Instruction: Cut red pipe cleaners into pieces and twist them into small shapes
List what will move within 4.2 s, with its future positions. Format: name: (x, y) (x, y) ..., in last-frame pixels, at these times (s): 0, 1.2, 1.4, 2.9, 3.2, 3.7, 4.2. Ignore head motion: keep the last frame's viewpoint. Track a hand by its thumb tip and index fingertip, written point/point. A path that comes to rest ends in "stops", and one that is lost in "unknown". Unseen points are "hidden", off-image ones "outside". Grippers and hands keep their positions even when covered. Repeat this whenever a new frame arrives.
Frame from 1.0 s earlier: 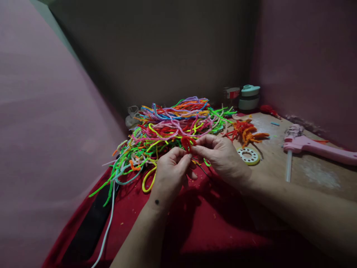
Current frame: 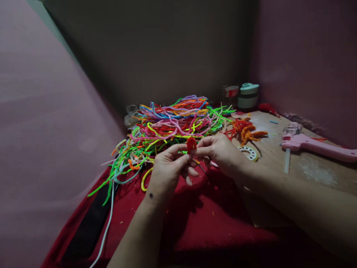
red pipe cleaner shape: (191, 146) (194, 149) (193, 148) (189, 144) (187, 151) (186, 159) (187, 157)
left hand: (200, 153)/(198, 147) (196, 152)/(197, 154) (196, 152)/(196, 155) (196, 150)/(193, 157) (190, 150)/(191, 143) (191, 156)/(192, 156) (190, 150)/(189, 155)
right hand: (196, 151)/(202, 154) (195, 142)/(198, 145) (194, 144)/(199, 147) (193, 148)/(196, 152) (190, 155)/(193, 162) (192, 165)/(196, 174) (190, 160)/(194, 171)

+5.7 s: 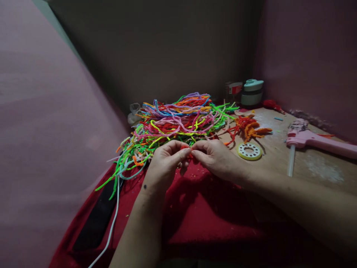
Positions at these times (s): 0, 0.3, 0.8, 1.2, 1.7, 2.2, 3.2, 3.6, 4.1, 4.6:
red pipe cleaner shape: (188, 150) (186, 149) (186, 151) (187, 153) (191, 153) (189, 152) (187, 153) (190, 152) (189, 153) (188, 159)
left hand: (195, 146)/(194, 148) (198, 148)/(194, 152) (197, 150)/(193, 157) (200, 151)/(195, 157) (199, 152)/(197, 156) (198, 152)/(196, 156) (199, 153)/(195, 157) (197, 148)/(194, 153) (193, 145)/(195, 148) (191, 148)/(192, 151)
right hand: (196, 151)/(196, 157) (199, 152)/(196, 158) (200, 154)/(198, 158) (200, 155)/(200, 158) (202, 155)/(202, 158) (200, 156)/(200, 158) (199, 160)/(197, 164) (194, 160)/(198, 167) (191, 157)/(197, 165) (193, 164)/(195, 171)

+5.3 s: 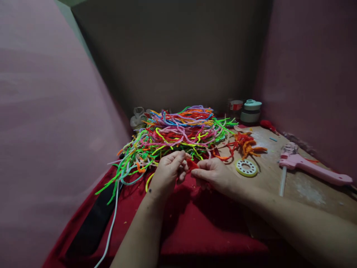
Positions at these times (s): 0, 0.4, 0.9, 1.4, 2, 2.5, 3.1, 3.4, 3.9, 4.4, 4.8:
red pipe cleaner shape: (192, 165) (194, 168) (193, 170) (197, 155) (197, 155) (197, 157) (196, 159) (194, 164) (197, 168) (198, 174) (199, 177)
left hand: (193, 152)/(196, 158) (196, 159)/(197, 166) (196, 161)/(197, 169) (195, 153)/(195, 159) (200, 159)/(201, 164) (199, 166)/(199, 168) (198, 164)/(198, 166) (198, 158)/(198, 157) (199, 161)/(201, 162) (199, 164)/(201, 169) (199, 165)/(201, 170)
right hand: (196, 170)/(203, 179) (198, 172)/(209, 181) (198, 173)/(209, 182) (200, 159)/(200, 165) (199, 161)/(202, 160) (199, 164)/(200, 163) (199, 165)/(203, 166) (198, 170)/(199, 172) (201, 161)/(202, 163) (203, 166)/(205, 165) (203, 167)/(207, 167)

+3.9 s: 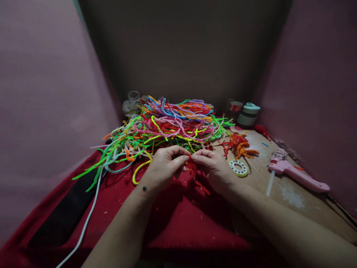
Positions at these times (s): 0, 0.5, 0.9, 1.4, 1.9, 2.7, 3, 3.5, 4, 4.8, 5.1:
red pipe cleaner shape: (191, 162) (192, 169) (192, 172) (188, 157) (189, 160) (187, 159) (189, 151) (191, 151) (196, 152) (197, 151) (191, 156)
left hand: (195, 155)/(196, 157) (194, 159)/(195, 164) (194, 160)/(195, 165) (192, 151)/(191, 159) (194, 154)/(190, 159) (195, 150)/(193, 153) (196, 153)/(192, 158) (197, 159)/(192, 165) (198, 166)/(200, 168) (200, 166)/(201, 169) (196, 153)/(198, 151)
right hand: (197, 155)/(197, 158) (198, 161)/(200, 161) (198, 162)/(202, 162) (193, 160)/(197, 160) (193, 163)/(196, 163) (190, 164)/(194, 168) (194, 158)/(195, 159) (194, 157)/(196, 154) (195, 155)/(200, 161) (196, 155)/(202, 161) (192, 161)/(194, 168)

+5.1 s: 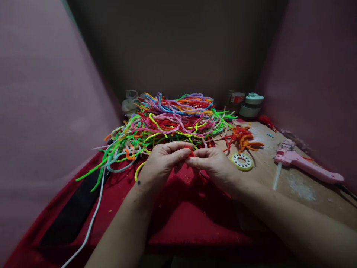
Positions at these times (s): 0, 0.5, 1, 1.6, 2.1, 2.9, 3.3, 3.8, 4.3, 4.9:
red pipe cleaner shape: (190, 153) (193, 157) (187, 152) (188, 154) (194, 145) (189, 153) (186, 156) (186, 153) (188, 149) (189, 149)
left hand: (195, 149)/(197, 147) (197, 152)/(199, 156) (196, 150)/(195, 155) (194, 146)/(192, 152) (196, 154)/(195, 160) (192, 147)/(192, 147) (189, 156)/(190, 154) (193, 157)/(193, 153) (193, 152)/(192, 148) (196, 154)/(193, 154)
right hand: (191, 158)/(194, 164) (189, 162)/(201, 168) (190, 160)/(195, 166) (193, 158)/(196, 161) (197, 151)/(201, 154) (193, 159)/(198, 163) (192, 162)/(196, 167) (191, 161)/(193, 164) (196, 157)/(198, 154) (197, 158)/(197, 151)

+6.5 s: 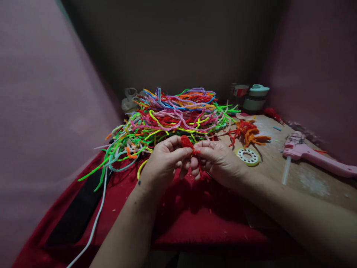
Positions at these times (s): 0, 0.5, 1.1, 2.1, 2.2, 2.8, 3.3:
red pipe cleaner shape: (187, 144) (187, 146) (190, 150) (187, 151) (187, 151) (189, 148) (191, 151)
left hand: (199, 149)/(197, 149) (196, 149)/(195, 152) (199, 155)/(201, 155) (197, 160)/(196, 155) (196, 159)/(196, 155) (194, 144)/(194, 143) (196, 147)/(195, 146)
right hand: (197, 150)/(198, 153) (197, 153)/(199, 155) (201, 158)/(201, 156) (196, 160)/(199, 156) (197, 159)/(200, 155) (198, 154)/(198, 147) (194, 156)/(200, 164)

